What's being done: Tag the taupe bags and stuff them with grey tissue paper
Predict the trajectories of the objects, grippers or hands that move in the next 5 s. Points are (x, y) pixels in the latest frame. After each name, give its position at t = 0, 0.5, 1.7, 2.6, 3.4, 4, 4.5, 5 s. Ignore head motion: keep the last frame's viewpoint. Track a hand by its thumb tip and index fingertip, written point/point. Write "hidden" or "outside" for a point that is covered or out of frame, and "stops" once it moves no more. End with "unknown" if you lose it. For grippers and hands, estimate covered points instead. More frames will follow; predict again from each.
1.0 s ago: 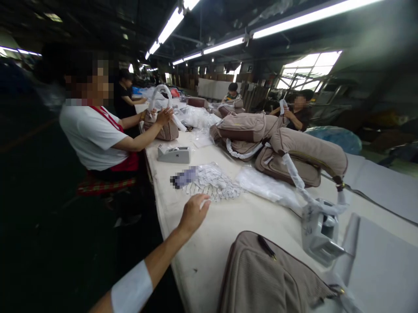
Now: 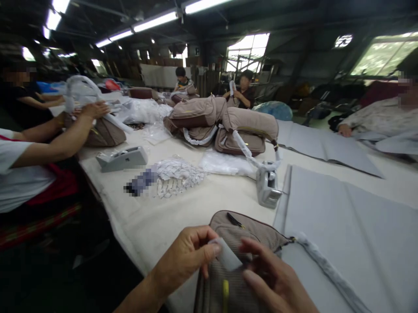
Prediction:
taupe shoulder bag with white-wrapped handle: (235, 265) (240, 279) (228, 261) stops
small white wrapping paper: (227, 256) (216, 253) (219, 214) (227, 215) (221, 211) (225, 219) (223, 224) (219, 222)
left hand: (222, 244)/(221, 251) (219, 235)/(220, 234) (215, 216)/(221, 213) (232, 219)/(232, 212) (228, 219)/(226, 219) (223, 221)/(229, 223) (222, 222)/(230, 226) (227, 223)/(231, 226)
right hand: (248, 271)/(243, 262) (268, 236)/(259, 238) (233, 228)/(229, 232) (234, 220)/(231, 225) (230, 217)/(226, 224) (235, 213)/(227, 216) (228, 222)/(227, 227) (228, 226)/(226, 227)

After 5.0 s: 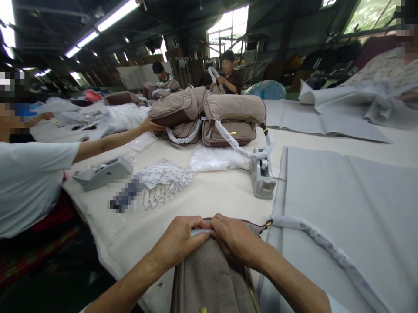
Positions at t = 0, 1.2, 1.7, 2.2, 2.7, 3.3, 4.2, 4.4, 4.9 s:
taupe shoulder bag with white-wrapped handle: (214, 278) (225, 244) (223, 245) (213, 258) (205, 274) (209, 273) (202, 303) (204, 301) (199, 304)
piece of clear tape: hidden (270, 178) (269, 187) (264, 194) (209, 226) (206, 234) (206, 235) hidden hidden
left hand: (209, 233)/(214, 235) (203, 231)/(207, 234) (202, 229)/(207, 233) (201, 231)/(206, 232) (196, 242)/(202, 240) (201, 245)/(202, 248) (199, 229)/(198, 235) (196, 231)/(198, 234) (197, 232)/(199, 231)
right hand: (213, 234)/(212, 235) (269, 171)/(269, 176) (272, 185)/(274, 190) (264, 192)/(268, 195) (214, 231)/(214, 232) (210, 238)/(210, 239) (206, 253)/(215, 240) (219, 247)/(218, 227) (210, 238)/(207, 244)

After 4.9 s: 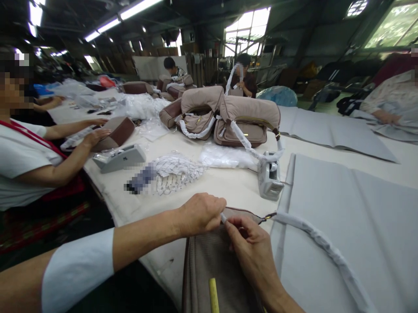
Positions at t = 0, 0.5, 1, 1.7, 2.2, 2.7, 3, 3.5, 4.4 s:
taupe shoulder bag with white-wrapped handle: (219, 271) (217, 271) (216, 272) (213, 265) (214, 271) (215, 272) (216, 273) (219, 266) (213, 264)
small white wrapping paper: (223, 218) (220, 216) (218, 216) (214, 219) (204, 220) (203, 218) (204, 218) (213, 226) (208, 214)
left hand: (216, 217)/(218, 216) (216, 215)/(215, 216) (217, 219)/(214, 216) (213, 220)/(212, 221) (214, 219)/(210, 223) (216, 216)/(211, 219) (215, 215)/(209, 220) (203, 234)/(210, 235) (209, 209)/(201, 215)
right hand: (229, 222)/(226, 227) (226, 217)/(227, 224) (222, 220)/(219, 224) (220, 232)/(212, 222) (217, 221)/(216, 224) (212, 217)/(214, 219) (212, 216)/(212, 217) (225, 234)/(219, 210) (226, 212)/(220, 206)

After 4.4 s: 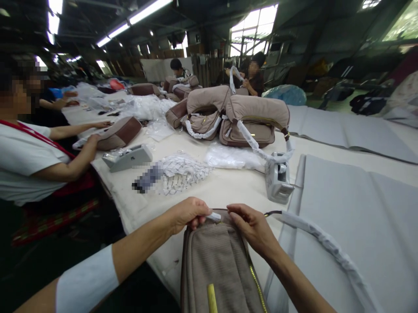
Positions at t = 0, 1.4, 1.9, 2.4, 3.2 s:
taupe shoulder bag with white-wrapped handle: (219, 270) (226, 273) (221, 298) (208, 292) (212, 283)
small white wrapping paper: (214, 217) (202, 231) (188, 268) (178, 260) (195, 240)
left hand: (215, 211)/(207, 217) (205, 237)/(212, 232) (194, 276)/(196, 266) (183, 255)/(182, 255) (194, 241)/(198, 238)
right hand: (232, 214)/(227, 208) (252, 289)/(250, 240) unknown

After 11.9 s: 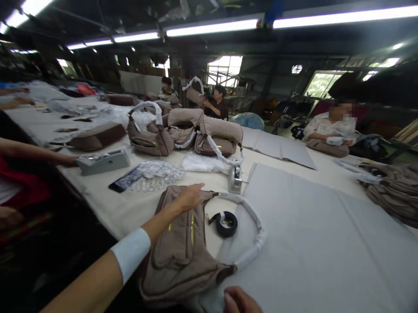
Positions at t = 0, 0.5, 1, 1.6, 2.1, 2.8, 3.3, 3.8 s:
taupe shoulder bag with white-wrapped handle: (180, 243) (152, 231) (152, 230) (155, 231) (176, 233) (169, 224) (171, 230) (171, 230)
coiled dark leather strap: (226, 223) (226, 223) (213, 212) (215, 208) (190, 194) (190, 185) stops
large grey tissue paper sheet: (320, 243) (320, 243) (320, 243) (320, 243) (320, 243) (315, 250) (317, 245) (307, 235)
left hand: (201, 201)/(206, 188) (179, 227)/(177, 220) (180, 226)/(176, 224) (183, 219)/(177, 222) (182, 209)/(177, 223) (205, 219)/(203, 222) unknown

